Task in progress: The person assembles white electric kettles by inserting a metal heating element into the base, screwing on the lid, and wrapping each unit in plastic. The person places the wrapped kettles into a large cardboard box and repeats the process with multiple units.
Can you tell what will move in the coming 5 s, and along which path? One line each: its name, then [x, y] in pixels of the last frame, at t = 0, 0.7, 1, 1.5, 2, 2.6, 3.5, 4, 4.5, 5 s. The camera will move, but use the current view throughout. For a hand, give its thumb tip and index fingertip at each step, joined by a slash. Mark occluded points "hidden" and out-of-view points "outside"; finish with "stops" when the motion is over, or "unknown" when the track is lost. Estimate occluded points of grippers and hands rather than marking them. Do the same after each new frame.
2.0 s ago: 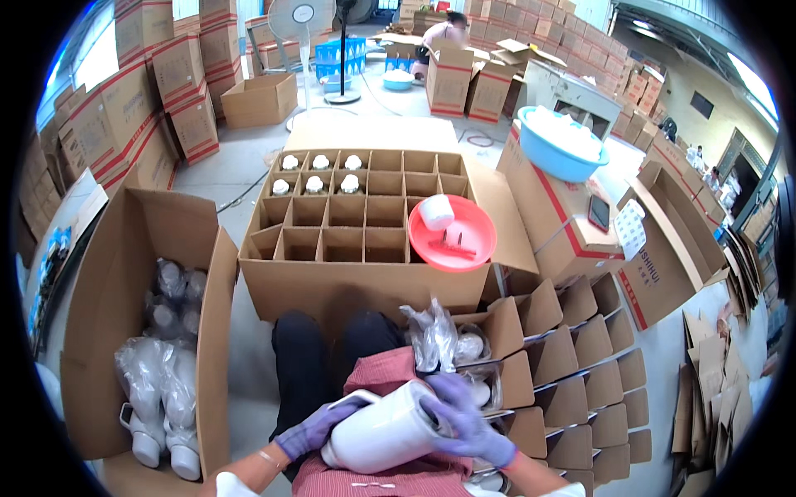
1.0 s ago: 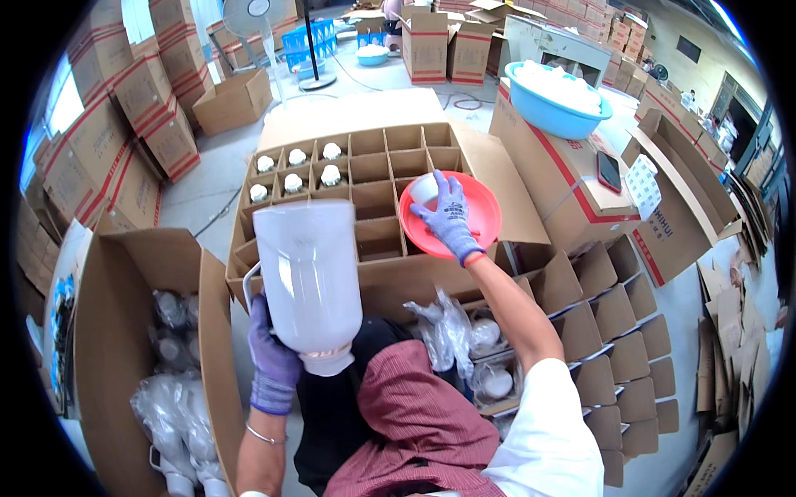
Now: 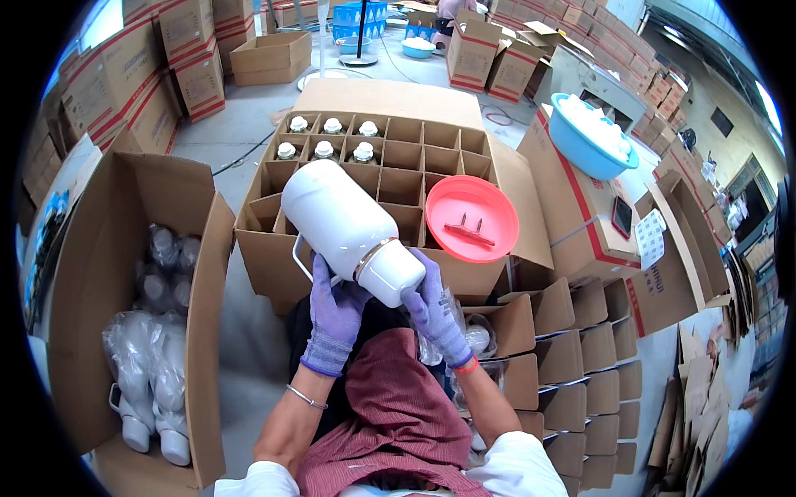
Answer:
white kettle body with handle: [338, 217] [344, 232] [308, 215] [323, 273] [289, 336] [298, 347] [345, 397] stops
white cup-shaped lid: [393, 273] [389, 297] [333, 306] hidden hidden hidden hidden hidden hidden hidden
red two-pronged tool: [469, 234] [469, 234] [469, 234] [473, 233] [394, 298] [341, 290] [440, 246] [470, 232] stops
clear plastic bag: [128, 348] [128, 348] [128, 348] [128, 348] [128, 348] [128, 348] [130, 366] [200, 237] [338, 228] [315, 310]
round white base with black center: hidden hidden hidden [351, 237] [318, 317] [334, 338] [332, 363] stops
left hand: [322, 261]/[342, 247] [326, 275]/[338, 254] [267, 261]/[274, 235] [259, 269]/[271, 254] [273, 299]/[285, 306] [299, 307]/[305, 314] [141, 386]/[121, 380] [207, 184]/[228, 173] [352, 290]/[333, 228] [284, 351]/[300, 344]
right hand: [392, 302]/[416, 252] [398, 304]/[407, 284] [354, 297]/[353, 265] [428, 258]/[428, 245] [385, 287]/[380, 280] [365, 332]/[352, 331] [466, 222]/[468, 212] [252, 259]/[249, 252] [386, 168]/[359, 182] [392, 305]/[395, 287]

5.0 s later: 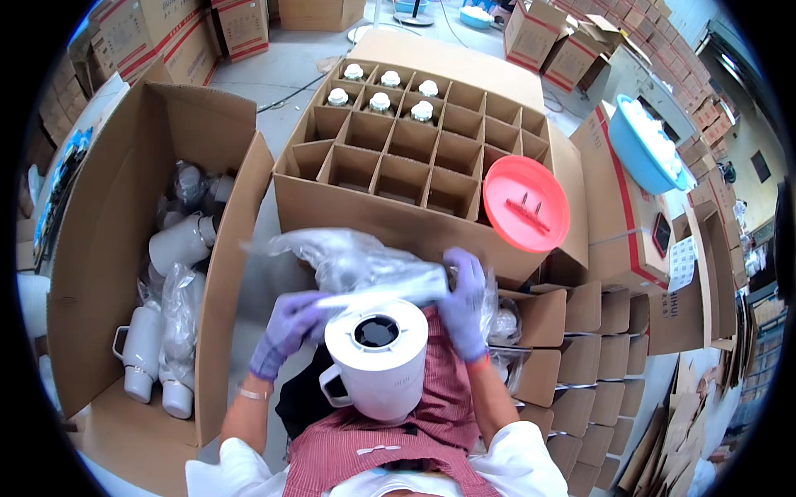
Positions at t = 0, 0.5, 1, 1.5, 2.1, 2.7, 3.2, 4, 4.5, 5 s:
white kettle body with handle: [379, 370] [352, 362] [565, 349] [581, 328] [193, 242] [220, 199] [375, 385] [394, 362] stops
clear plastic bag: [361, 271] [346, 359] [554, 354] [583, 329] [563, 292] [555, 290] [546, 289] stops
round white base with black center: [376, 332] [341, 338] hidden hidden hidden hidden hidden hidden hidden hidden
round white base with black center: hidden hidden hidden hidden hidden hidden [399, 339] [406, 333] [399, 316] [371, 246]
left hand: [322, 312]/[338, 304] [311, 376]/[306, 353] [527, 400]/[545, 366] [390, 340]/[413, 323] [163, 226]/[148, 233] [146, 178]/[165, 173] [358, 305]/[374, 296] [309, 317]/[346, 305] [391, 366]/[413, 304] [360, 251]/[373, 237]
right hand: [440, 276]/[447, 259] [422, 431]/[419, 415] [526, 417]/[581, 415] [606, 331]/[607, 333] [582, 299]/[585, 293] [395, 221]/[392, 164] [417, 376]/[417, 342] [463, 341]/[465, 315] [416, 340]/[429, 287] [377, 281]/[364, 240]

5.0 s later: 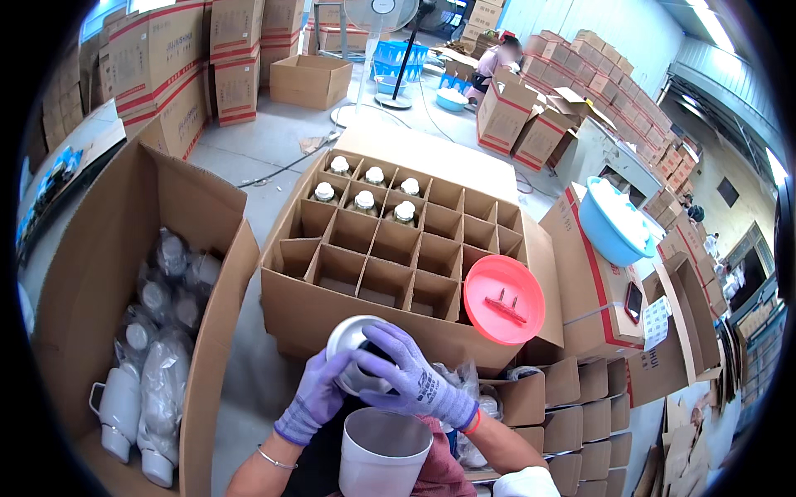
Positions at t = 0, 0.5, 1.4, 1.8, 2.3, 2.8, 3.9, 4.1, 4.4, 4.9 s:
white kettle body with handle: [383, 457] [383, 457] [383, 457] [383, 457] [337, 471] [355, 444] [375, 464] stops
round white base with black center: [362, 354] [419, 265] [428, 273] [433, 277] [433, 277] [433, 277] [432, 273] [383, 309] [430, 354] [413, 381]
shiny silver flask liner: [403, 214] [403, 214] [402, 258] [388, 345] [396, 398] [405, 442] [381, 444] stops
left hand: [351, 358]/[362, 343] [398, 360]/[400, 326] [332, 288]/[356, 272] [350, 331]/[350, 282] [295, 457]/[290, 431] [345, 454]/[338, 407] [397, 396]/[405, 380] [349, 319]/[372, 301] [425, 391]/[442, 347] [400, 425]/[422, 382]
right hand: [368, 385]/[358, 352] [421, 264]/[426, 249] [443, 246]/[446, 223] [437, 401]/[449, 368] outside/[415, 454] [420, 490]/[426, 423] [434, 275]/[416, 256] [396, 324]/[391, 292] [436, 349]/[427, 318] [416, 382]/[408, 357]

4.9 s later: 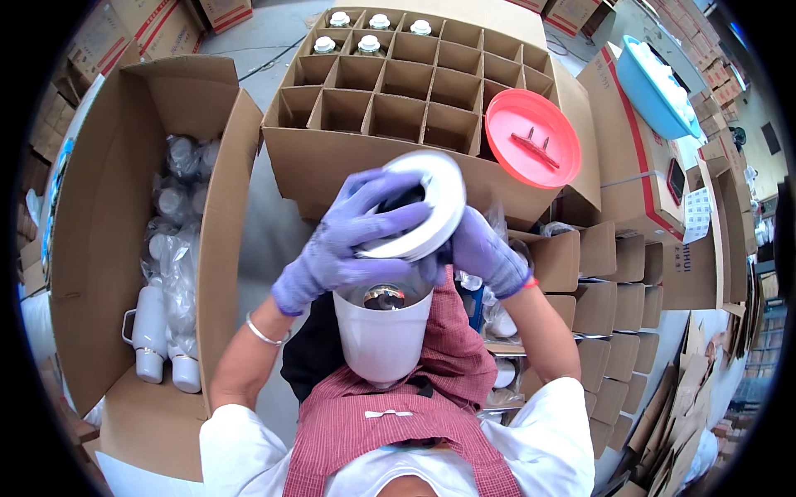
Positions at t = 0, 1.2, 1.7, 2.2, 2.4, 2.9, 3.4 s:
white kettle body with handle: [383, 332] [412, 373] [409, 308] [406, 295] [421, 236] [371, 153] [337, 273]
red two-pronged tool: [535, 150] [535, 150] [535, 150] [535, 150] [535, 150] [534, 144] [445, 192]
round white base with black center: [410, 207] [473, 369] [480, 337] [489, 283] [489, 218] [441, 242] [391, 266]
left hand: [401, 268]/[423, 210] [376, 332]/[376, 333] [361, 312]/[386, 288] [351, 249]/[374, 240] [349, 222]/[369, 192] [340, 179]/[348, 163] [314, 214]/[334, 228]
right hand: [423, 217]/[414, 190] [473, 362]/[466, 338] [467, 290]/[474, 246] [468, 277]/[463, 226] [481, 211]/[476, 158] [535, 133]/[528, 134] [464, 266]/[446, 267]

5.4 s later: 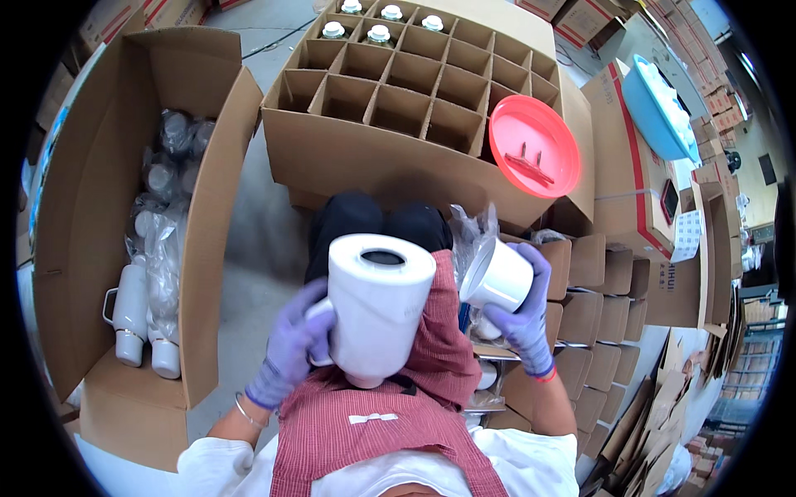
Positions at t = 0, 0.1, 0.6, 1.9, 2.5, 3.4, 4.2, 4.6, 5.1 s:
white kettle body with handle: [376, 311] [349, 257] [371, 221] [386, 313] [386, 313] [386, 313] [574, 331] [585, 403] [566, 376]
white cup-shaped lid: [498, 276] [504, 312] [429, 321] hidden hidden hidden [569, 410] hidden hidden
clear plastic bag: [165, 273] [165, 273] [165, 273] [172, 256] [323, 132] [382, 207] [579, 329] [578, 419] [566, 376]
round white base with black center: [382, 258] [372, 237] [332, 148] [403, 277] [403, 277] [403, 277] hidden hidden hidden
left hand: [326, 310]/[332, 289] [293, 255]/[303, 272] [278, 223]/[306, 242] [171, 306]/[156, 296] [297, 58]/[343, 57] [313, 268]/[321, 263] [501, 380]/[529, 359] [469, 442]/[496, 439] [194, 200]/[203, 183]
right hand: [483, 306]/[525, 244] [470, 344]/[524, 300] [432, 311]/[396, 301] [402, 201]/[391, 183] [404, 80]/[385, 86] [455, 244]/[462, 227] [544, 402]/[595, 407] [569, 445]/[598, 444] [561, 352]/[566, 340]

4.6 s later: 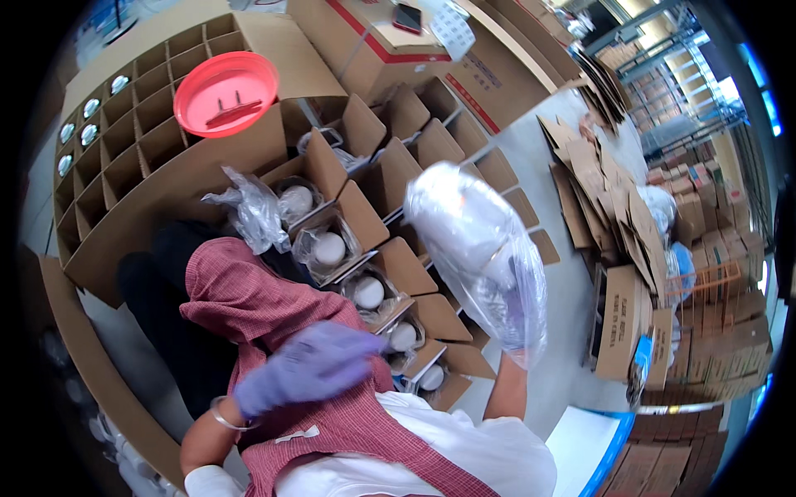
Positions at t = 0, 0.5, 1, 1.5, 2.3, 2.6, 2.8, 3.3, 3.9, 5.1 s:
white kettle body with handle: [466, 236] [451, 227] hidden hidden hidden hidden hidden hidden hidden hidden
white kettle body with handle: [116, 431] [116, 431] [119, 424] [76, 244] [166, 264] [169, 254] [172, 214] [238, 323] [266, 326] [266, 326]
white cup-shaped lid: hidden hidden [153, 452] [127, 306] [207, 338] [190, 338] [135, 283] [190, 92] stops
clear plastic bag: [479, 255] [451, 227] hidden hidden hidden hidden hidden hidden hidden hidden
round white base with black center: hidden hidden hidden hidden hidden hidden hidden [179, 310] [196, 283] [105, 179]
left hand: [359, 373]/[380, 349] [73, 373]/[70, 358] [111, 423]/[97, 417] [101, 308]/[95, 288] [128, 277]/[121, 237] [130, 206]/[124, 190] [141, 195]/[134, 182] [168, 332]/[154, 312] [124, 360]/[123, 321] [103, 211]/[97, 185]
right hand: [495, 283]/[525, 258] [425, 214]/[420, 201] [416, 188]/[418, 182] [123, 366]/[91, 293] [223, 350]/[195, 382] [200, 343]/[181, 377] [183, 289]/[132, 308] [163, 176]/[152, 151] [207, 254]/[192, 233] [114, 197]/[106, 158]

